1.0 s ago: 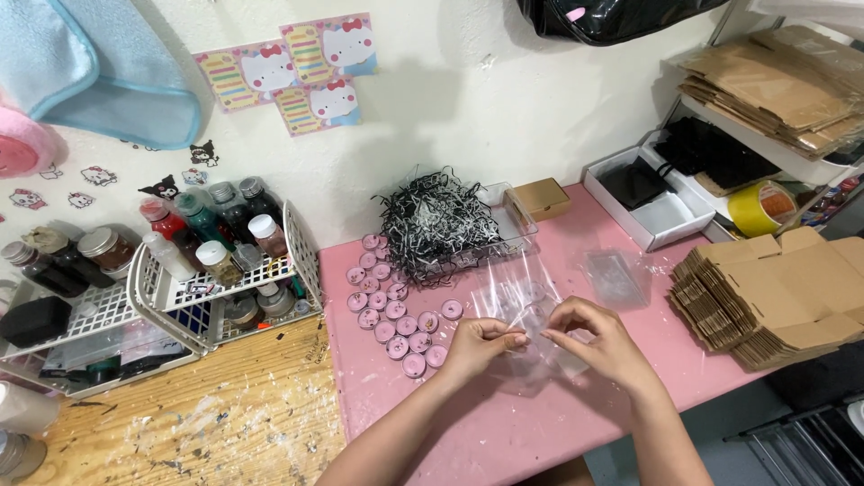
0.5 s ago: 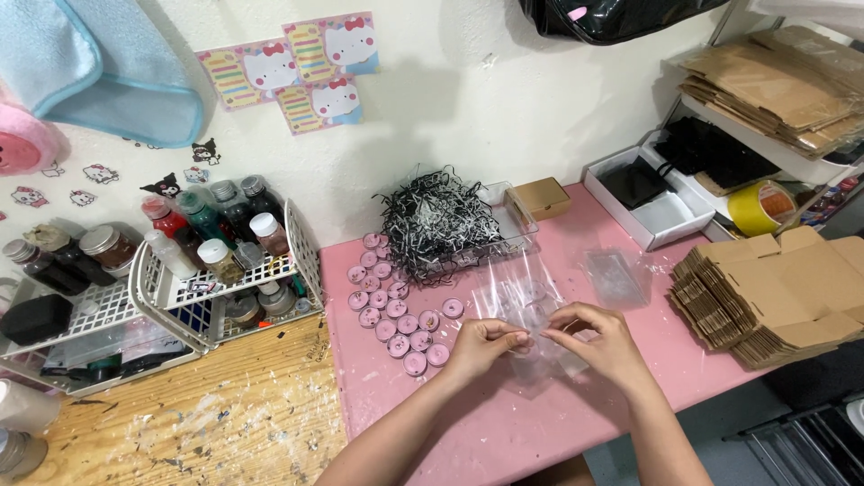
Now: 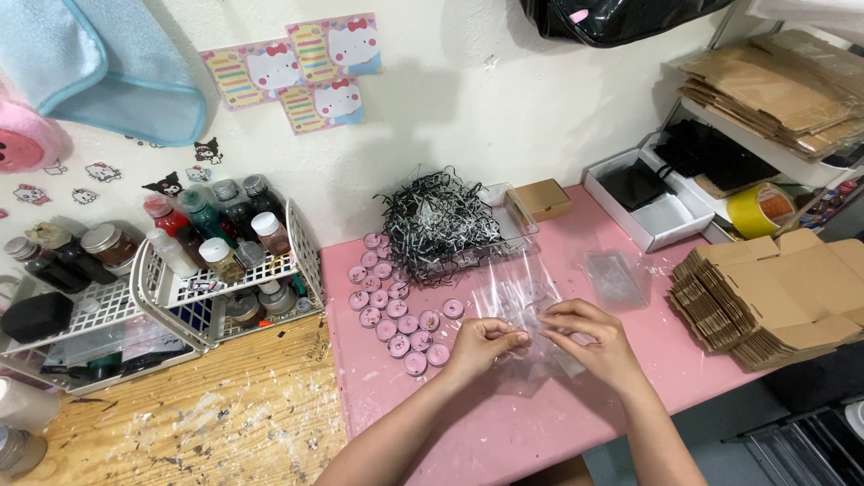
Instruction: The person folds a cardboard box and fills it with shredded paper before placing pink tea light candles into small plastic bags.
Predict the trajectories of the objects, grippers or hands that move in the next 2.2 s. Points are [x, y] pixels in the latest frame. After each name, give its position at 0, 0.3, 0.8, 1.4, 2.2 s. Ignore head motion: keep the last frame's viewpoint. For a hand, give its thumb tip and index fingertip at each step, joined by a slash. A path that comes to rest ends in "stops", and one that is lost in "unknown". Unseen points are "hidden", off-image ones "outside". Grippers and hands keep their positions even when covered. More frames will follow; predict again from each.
small clear plastic bag: [532, 358] [533, 363] [537, 382] [525, 412] [524, 378]
pink tea light candle: [454, 308] [454, 308] [454, 308] [454, 308] [523, 330]
left hand: [522, 337]/[524, 338] [524, 340]/[529, 338] [536, 365]/[532, 348] [525, 379]/[524, 370] [517, 358]/[516, 352]
right hand: [549, 336]/[542, 318] [544, 347]/[542, 341] [546, 373]/[541, 364] [457, 321]/[451, 282] [535, 344]/[516, 307]

